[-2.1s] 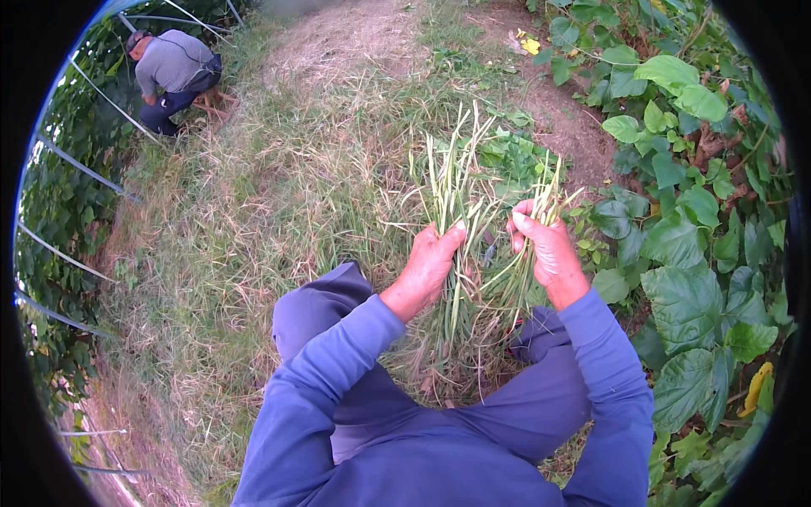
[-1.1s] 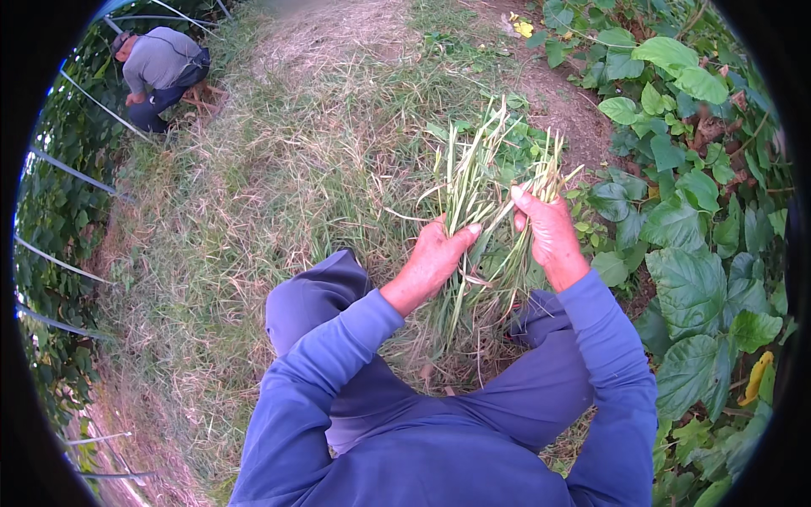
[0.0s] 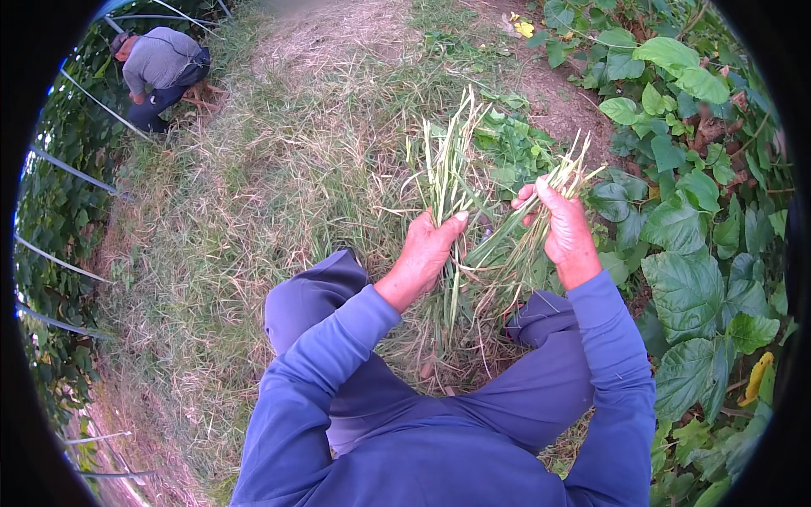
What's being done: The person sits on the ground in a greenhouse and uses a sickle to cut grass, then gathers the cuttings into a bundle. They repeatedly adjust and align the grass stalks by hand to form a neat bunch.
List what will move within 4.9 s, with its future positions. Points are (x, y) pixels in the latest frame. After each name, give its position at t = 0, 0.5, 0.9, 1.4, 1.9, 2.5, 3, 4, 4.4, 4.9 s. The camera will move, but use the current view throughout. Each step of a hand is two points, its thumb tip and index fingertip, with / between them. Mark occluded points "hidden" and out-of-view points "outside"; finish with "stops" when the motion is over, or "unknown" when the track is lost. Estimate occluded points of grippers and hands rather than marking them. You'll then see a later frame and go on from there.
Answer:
bunch of cut grass stalks: (445, 209) (442, 205) (445, 210) (457, 208) (459, 209) (456, 208) (452, 211) (447, 211) (459, 218) (474, 238)
bundle of aligned grass stalks: (539, 218) (535, 217) (504, 236) (500, 239) (499, 241) (509, 235) (527, 224) (547, 214) stops
left hand: (466, 215)/(466, 217) (448, 201)/(460, 216) (448, 203)/(467, 217) (463, 209)/(480, 220) (465, 213)/(481, 223) (463, 214)/(477, 220) (459, 215)/(472, 216) (459, 214)/(465, 219) (471, 223)/(476, 225) (485, 247)/(489, 239)
right hand: (543, 180)/(536, 181) (531, 191)/(527, 186) (481, 224)/(484, 220) (473, 230)/(478, 225) (473, 231)/(477, 226) (489, 221)/(494, 220) (519, 197)/(520, 190) (543, 182)/(542, 180) (547, 181)/(549, 179) (535, 185)/(535, 182)

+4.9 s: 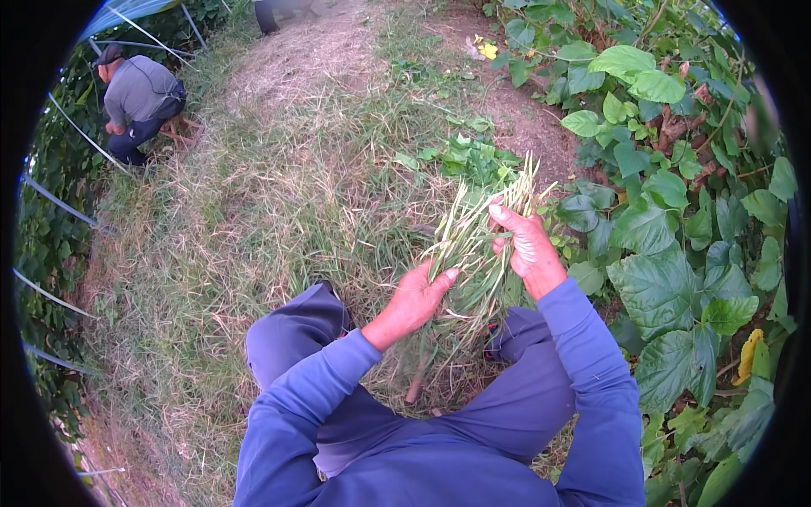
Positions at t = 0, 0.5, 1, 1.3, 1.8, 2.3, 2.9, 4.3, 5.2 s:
bunch of cut grass stalks: (442, 264) (435, 256) (436, 257) (435, 259) (366, 238) (369, 222) (417, 237) (430, 246) (435, 252)
bundle of aligned grass stalks: (509, 234) (513, 234) (512, 233) (522, 227) (567, 229) (522, 236) (488, 249) (509, 242) (501, 240)
left hand: (453, 272)/(457, 263) (449, 261)/(455, 258) (449, 266)/(453, 261) (443, 267)/(441, 260) (380, 239)/(380, 238) (383, 222)/(383, 222) (435, 236)/(431, 224) (447, 248)/(447, 235) (452, 259)/(449, 243)
right hand: (497, 208)/(497, 205) (506, 200)/(502, 204) (514, 197)/(511, 199) (537, 187)/(530, 193) (614, 183)/(608, 193) (525, 197)/(524, 199) (467, 233)/(468, 230) (502, 204)/(499, 212) (497, 208)/(489, 217)

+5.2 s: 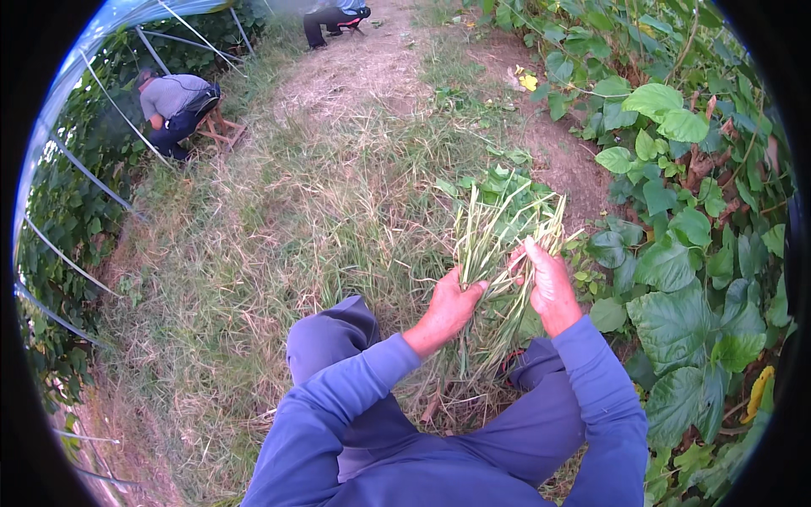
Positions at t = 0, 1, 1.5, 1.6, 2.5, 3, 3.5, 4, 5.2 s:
bunch of cut grass stalks: (469, 276) (453, 269) (402, 239) (412, 240) (474, 290) (478, 297) (480, 295) (468, 284) (443, 265)
bundle of aligned grass stalks: (532, 270) (547, 270) (583, 267) (580, 271) (555, 265) (557, 267) (553, 267) (548, 265) (557, 263)
left hand: (484, 284)/(483, 269) (469, 276)/(472, 265) (418, 237)/(417, 233) (428, 241)/(427, 237) (485, 303)/(492, 292) (487, 310)/(495, 299) (490, 307)/(496, 295) (481, 289)/(487, 289) (453, 268)/(457, 269)
right hand: (530, 239)/(522, 247) (565, 224)/(553, 237) (619, 216)/(612, 230) (610, 218)/(605, 230) (547, 238)/(540, 225) (547, 238)/(548, 233) (548, 235)/(550, 233) (551, 238)/(551, 234) (576, 227)/(574, 224)

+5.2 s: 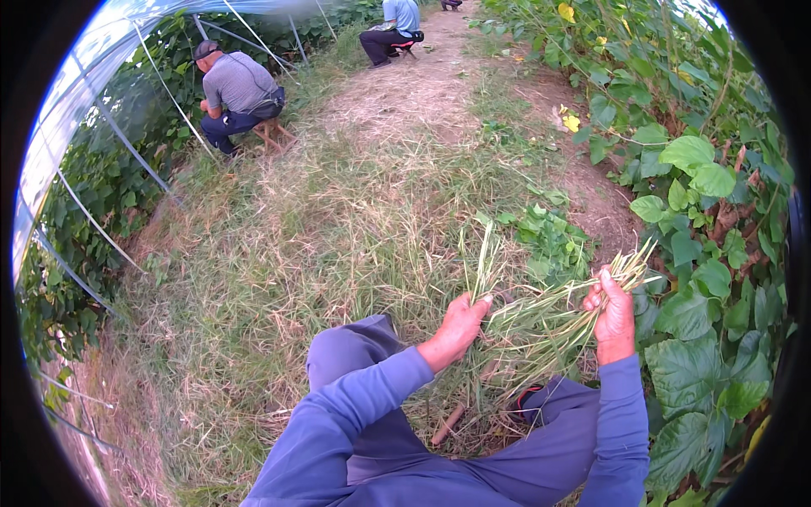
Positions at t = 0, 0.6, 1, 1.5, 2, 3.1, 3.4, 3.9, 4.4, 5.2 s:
bunch of cut grass stalks: (479, 295) (490, 304) (492, 306) (492, 311) (492, 311) (460, 275) (396, 238) (437, 257) (495, 288) (516, 315)
bundle of aligned grass stalks: (585, 304) (582, 305) (582, 305) (580, 306) (580, 306) (589, 307) (611, 312) (594, 311) (573, 310) (566, 310)
left hand: (488, 299)/(491, 300) (498, 310)/(500, 310) (499, 313)/(502, 314) (503, 316)/(504, 317) (500, 318)/(503, 317) (469, 280)/(471, 285) (409, 236)/(411, 242) (448, 255)/(450, 266) (498, 288)/(502, 303) (520, 319)/(516, 337)
right hand: (606, 272)/(605, 269) (603, 271)/(600, 272) (601, 273)/(600, 271) (599, 274)/(599, 270) (598, 274)/(598, 270) (612, 268)/(610, 270) (631, 262)/(632, 268) (606, 270)/(613, 273) (576, 276)/(574, 275) (557, 287)/(558, 279)

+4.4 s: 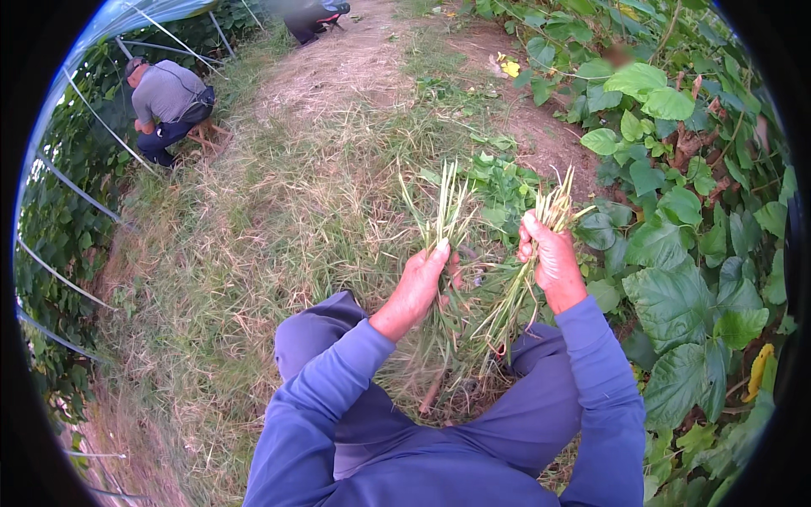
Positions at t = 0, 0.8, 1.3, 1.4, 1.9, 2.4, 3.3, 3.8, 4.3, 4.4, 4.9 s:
bunch of cut grass stalks: (444, 243) (471, 268) (474, 270) (474, 270) (472, 272) (466, 267) (469, 275) (460, 269) (424, 255) (413, 249) (398, 234)
bundle of aligned grass stalks: (532, 253) (525, 255) (525, 255) (525, 255) (523, 257) (522, 256) (512, 259) (514, 255) (554, 244) stops
left hand: (445, 243)/(454, 258) (476, 272)/(476, 291) (480, 276)/(480, 296) (481, 277)/(480, 296) (480, 278)/(479, 297) (473, 272)/(478, 287) (475, 281)/(483, 289) (466, 271)/(473, 280) (434, 252)/(437, 258) (425, 246)/(428, 251) (407, 231)/(413, 241)
right hand: (529, 217)/(528, 216) (510, 232)/(510, 223) (509, 233)/(510, 225) (509, 233)/(510, 226) (508, 234)/(509, 227) (510, 230)/(507, 225) (505, 238)/(503, 233) (512, 228)/(511, 223) (574, 202)/(576, 201) (579, 200)/(581, 200) (579, 203)/(583, 200)

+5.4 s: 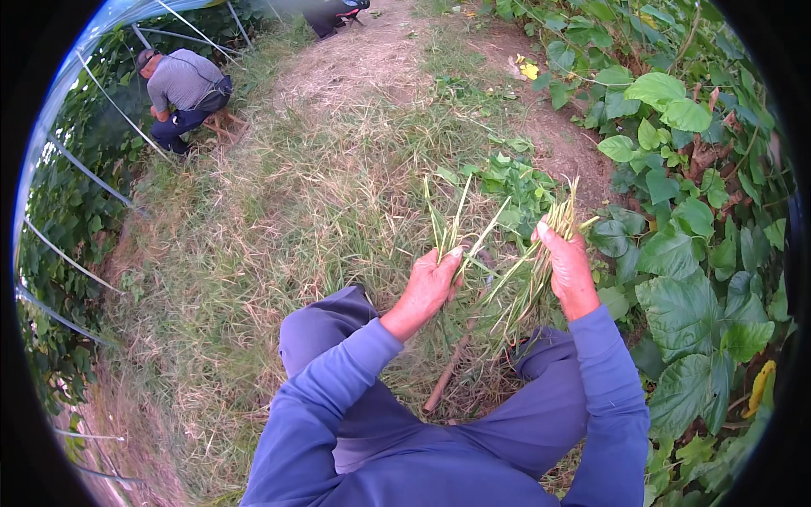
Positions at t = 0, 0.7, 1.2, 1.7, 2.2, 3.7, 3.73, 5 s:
bunch of cut grass stalks: (447, 251) (467, 259) (468, 262) (455, 255) (464, 259) (473, 269) stops
bundle of aligned grass stalks: (542, 253) (530, 254) (529, 258) (529, 259) (516, 265) (536, 255) stops
left hand: (459, 250)/(460, 265) (479, 262)/(479, 270) (479, 264)/(480, 270) (469, 256)/(468, 271) (478, 262)/(479, 267) (487, 275)/(485, 284) (488, 276)/(486, 286) (485, 278)/(486, 292)
right hand: (541, 227)/(541, 220) (522, 236)/(522, 227) (520, 239)/(521, 231) (525, 237)/(523, 232) (506, 250)/(503, 246) (534, 228)/(532, 225) stops

